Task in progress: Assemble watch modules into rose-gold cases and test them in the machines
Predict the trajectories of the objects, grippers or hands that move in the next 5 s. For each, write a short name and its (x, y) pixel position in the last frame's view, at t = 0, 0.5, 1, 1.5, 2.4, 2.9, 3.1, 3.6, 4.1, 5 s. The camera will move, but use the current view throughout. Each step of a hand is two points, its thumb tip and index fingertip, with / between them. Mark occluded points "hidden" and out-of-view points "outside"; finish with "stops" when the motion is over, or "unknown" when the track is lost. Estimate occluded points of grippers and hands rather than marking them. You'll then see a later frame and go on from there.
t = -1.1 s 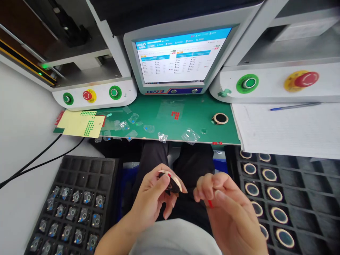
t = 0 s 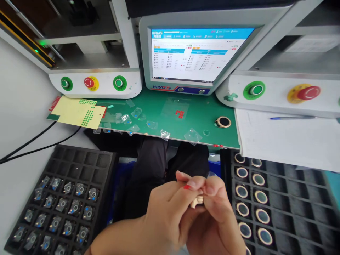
rose-gold smartwatch: (197, 202) (205, 209) (195, 193) (184, 124) (202, 115) stops
rose-gold smartwatch: (224, 122) (224, 122) (224, 122) (224, 122) (224, 122) (224, 122) (224, 122) (224, 122) (224, 122) (231, 147)
small red sticker: (188, 187) (193, 197) (203, 196) (228, 196) (280, 195) (263, 198) (259, 192) (259, 190) (261, 194) (247, 116)
left hand: (203, 206)/(208, 196) (204, 215)/(225, 193) (200, 196)/(206, 197) (194, 121)/(192, 124) (287, 207)/(312, 193) (270, 198)/(273, 205) (261, 190)/(271, 197) (264, 187)/(273, 190) (257, 181)/(275, 191) (209, 172)/(209, 178)
right hand: (208, 193)/(208, 195) (215, 203)/(215, 212) (227, 178)/(228, 172) (256, 169)/(249, 165) (258, 198)/(306, 224) (259, 196)/(306, 210) (255, 195)/(286, 214) (259, 193)/(283, 225) (260, 194)/(294, 223) (256, 151)/(253, 121)

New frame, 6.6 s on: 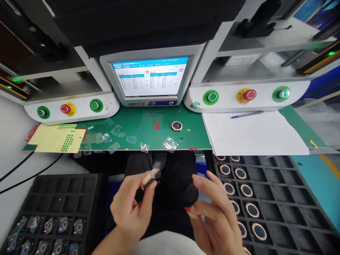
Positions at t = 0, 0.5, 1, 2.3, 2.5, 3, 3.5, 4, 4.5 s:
rose-gold smartwatch: (150, 178) (151, 173) (157, 181) (180, 200) (182, 201) (185, 203) (185, 202) (185, 206) (174, 195)
small red sticker: (188, 210) (196, 155) (197, 159) hidden hidden hidden hidden hidden hidden
left hand: (151, 182)/(156, 179) (150, 175)/(154, 173) (159, 177)/(156, 178) (175, 215)/(181, 183) (176, 217)/(182, 184) (176, 219)/(188, 188) (175, 217)/(186, 187) (177, 225)/(189, 192) (163, 189)/(181, 180)
right hand: (196, 199)/(189, 207) (197, 147)/(194, 153) (197, 148)/(201, 156) (188, 212)/(202, 201) (188, 209)/(202, 197) (192, 211)/(204, 198) (192, 213)/(203, 202) (191, 218)/(198, 204) (192, 204)/(198, 192)

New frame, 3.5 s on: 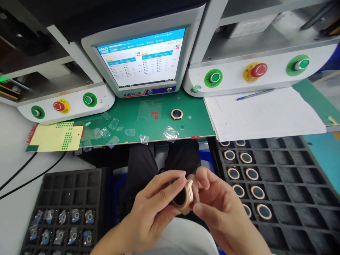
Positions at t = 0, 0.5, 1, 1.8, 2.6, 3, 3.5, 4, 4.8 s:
rose-gold smartwatch: (183, 195) (184, 200) (172, 188) (158, 188) (162, 194) (167, 199) (175, 209) (185, 217) (169, 208)
left hand: (175, 210)/(185, 179) (177, 218)/(188, 185) (160, 183)/(180, 172) (160, 181)/(169, 191) (164, 192)/(176, 198) (170, 198)/(182, 202) (179, 210)/(193, 196) (187, 216)/(194, 215) (164, 186)/(176, 214)
right hand: (192, 207)/(205, 193) (190, 212)/(198, 195) (193, 195)/(199, 183) (183, 194)/(190, 195) (173, 196)/(167, 183) (172, 197)/(166, 184) (179, 202)/(169, 203) (193, 205)/(181, 216) (172, 216)/(186, 195)

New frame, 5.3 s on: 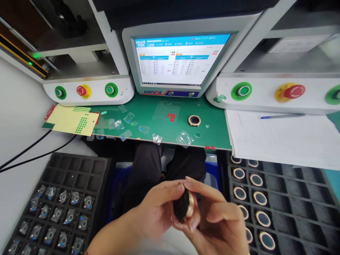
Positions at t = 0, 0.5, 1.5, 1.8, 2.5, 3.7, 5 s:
rose-gold smartwatch: (194, 120) (194, 120) (182, 109) (183, 104) (198, 98) (181, 109) (181, 109)
rose-gold smartwatch: (184, 205) (149, 131) (146, 108) (145, 104) (147, 99) (148, 110) (148, 109)
left hand: (185, 183)/(190, 214) (156, 128)/(158, 127) (151, 109)/(151, 104) (154, 101)/(150, 101) (157, 92)/(153, 95) (150, 103)/(150, 102) (152, 104)/(152, 103)
right hand: (181, 217)/(206, 224) (203, 133)/(203, 135) (182, 110)/(182, 105) (183, 105)/(184, 98) (223, 98)/(227, 94) (189, 103)/(188, 102) (187, 105)/(186, 103)

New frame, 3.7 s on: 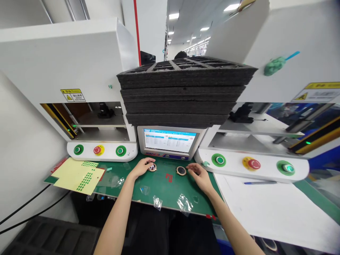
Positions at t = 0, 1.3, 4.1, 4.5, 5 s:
left hand: (155, 163)/(155, 161) (156, 164)/(156, 162) outside outside outside
right hand: (187, 167)/(186, 165) (185, 168)/(185, 166) (157, 254)/(159, 254) outside outside

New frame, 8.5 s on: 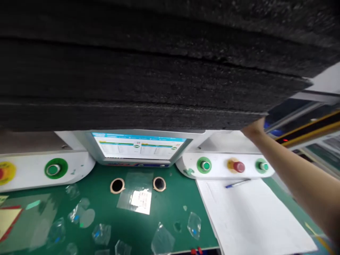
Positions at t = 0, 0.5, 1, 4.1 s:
rose-gold smartwatch: hidden hidden (103, 193) (96, 192)

